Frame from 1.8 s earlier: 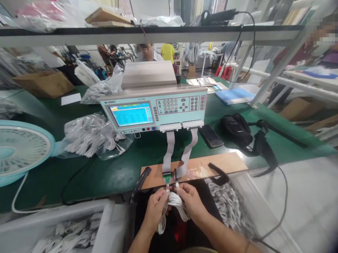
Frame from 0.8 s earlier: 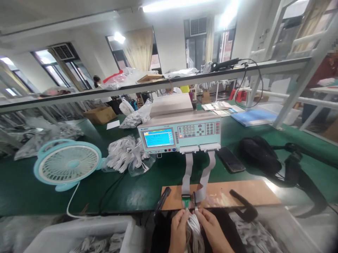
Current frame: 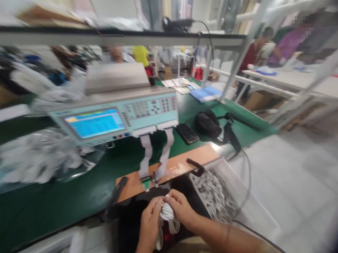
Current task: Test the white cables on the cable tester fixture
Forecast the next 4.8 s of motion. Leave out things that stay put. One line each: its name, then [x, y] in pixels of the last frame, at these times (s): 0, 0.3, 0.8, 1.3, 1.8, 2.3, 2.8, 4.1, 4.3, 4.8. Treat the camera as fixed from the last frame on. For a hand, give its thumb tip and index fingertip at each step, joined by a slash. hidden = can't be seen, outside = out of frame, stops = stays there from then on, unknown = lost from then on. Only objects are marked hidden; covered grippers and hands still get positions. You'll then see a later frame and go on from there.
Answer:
coiled white cable: [159, 238] [163, 230] [169, 217] outside outside [160, 223] [158, 206] [156, 206] stops
left hand: [163, 202]/[165, 202] [159, 198]/[162, 207] [165, 211]/[164, 203] [163, 237]/[164, 243] [165, 249]/[171, 251] [154, 217]/[157, 217] [153, 196]/[154, 195] outside outside outside
right hand: [166, 196]/[169, 203] [209, 197]/[209, 195] [175, 229]/[174, 222] [170, 239]/[170, 242] outside [161, 210]/[163, 213] [155, 190]/[158, 196] [153, 193]/[154, 191] [151, 195]/[155, 190] [151, 195]/[153, 191]

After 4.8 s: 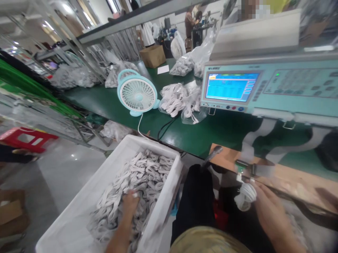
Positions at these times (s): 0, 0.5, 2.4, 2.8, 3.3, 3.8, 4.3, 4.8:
coiled white cable: hidden hidden outside [250, 252] [253, 203] [254, 202] stops
coiled white cable: hidden hidden [223, 240] [233, 227] [234, 211] [223, 200] [231, 201] [236, 204]
right hand: [249, 183]/[247, 181] [259, 183]/[253, 190] unknown

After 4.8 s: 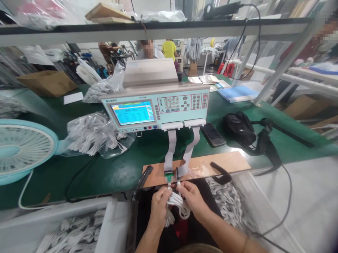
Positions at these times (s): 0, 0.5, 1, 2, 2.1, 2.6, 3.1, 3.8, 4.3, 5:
coiled white cable: [178, 203] [177, 203] [178, 204] [183, 208] [205, 211] hidden hidden hidden hidden hidden
coiled white cable: [168, 218] [171, 215] [173, 218] [174, 221] [174, 221] [183, 232] [180, 234] [181, 204] [181, 201] [180, 201]
left hand: [172, 188]/[173, 194] [171, 189]/[174, 190] [172, 187]/[175, 194] [177, 192]/[180, 195] [171, 195]/[178, 198] [180, 216]/[181, 214] unknown
right hand: [178, 185]/[179, 192] [178, 185]/[178, 192] [177, 186]/[176, 191] [183, 194]/[187, 201] [204, 197]/[209, 204] [188, 212]/[182, 221] [183, 225]/[183, 223] [183, 191]/[184, 196] [178, 186]/[182, 191] [178, 186]/[179, 191]

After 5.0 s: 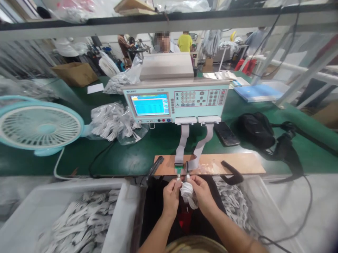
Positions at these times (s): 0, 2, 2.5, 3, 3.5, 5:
coiled white cable: [188, 194] [188, 196] [198, 209] hidden hidden hidden
coiled white cable: hidden [153, 225] [189, 218] [194, 210] [192, 205] [188, 196]
coiled white cable: hidden [140, 231] [178, 233] [182, 232] hidden [179, 218]
left hand: [180, 181]/[181, 189] [145, 198]/[147, 193] [182, 190]/[183, 194] [190, 193]/[188, 198] unknown
right hand: [188, 179]/[188, 184] [188, 179]/[186, 183] [198, 192]/[201, 199] [206, 213]/[199, 206] [196, 198]/[195, 201] [187, 178]/[187, 185]

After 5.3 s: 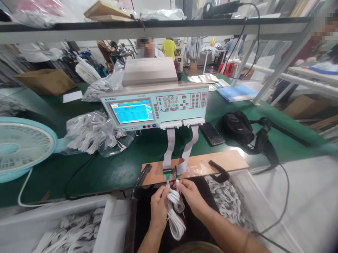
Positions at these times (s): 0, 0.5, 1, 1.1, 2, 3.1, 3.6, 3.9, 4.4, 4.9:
coiled white cable: [176, 224] [172, 219] [179, 218] [181, 217] [193, 216] [186, 210] [178, 198] [181, 202] [178, 203] [177, 202]
left hand: [169, 186]/[172, 191] [171, 184]/[173, 191] [170, 182]/[171, 190] [171, 183]/[173, 190] [176, 195]/[178, 192] [176, 204]/[179, 203] [173, 190]/[175, 190] [171, 188]/[174, 192] [169, 187]/[173, 189] [169, 186]/[173, 188]
right hand: [176, 183]/[176, 190] [176, 183]/[174, 190] [176, 185]/[175, 189] [175, 186]/[176, 191] [188, 215]/[185, 215] [182, 198]/[183, 201] [177, 186]/[178, 191] stops

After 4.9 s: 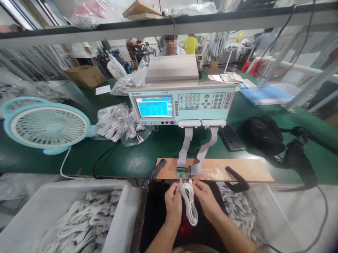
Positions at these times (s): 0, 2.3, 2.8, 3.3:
bunch of white cables: hidden outside outside [154, 215]
left hand: [181, 184]/[185, 187] outside unknown

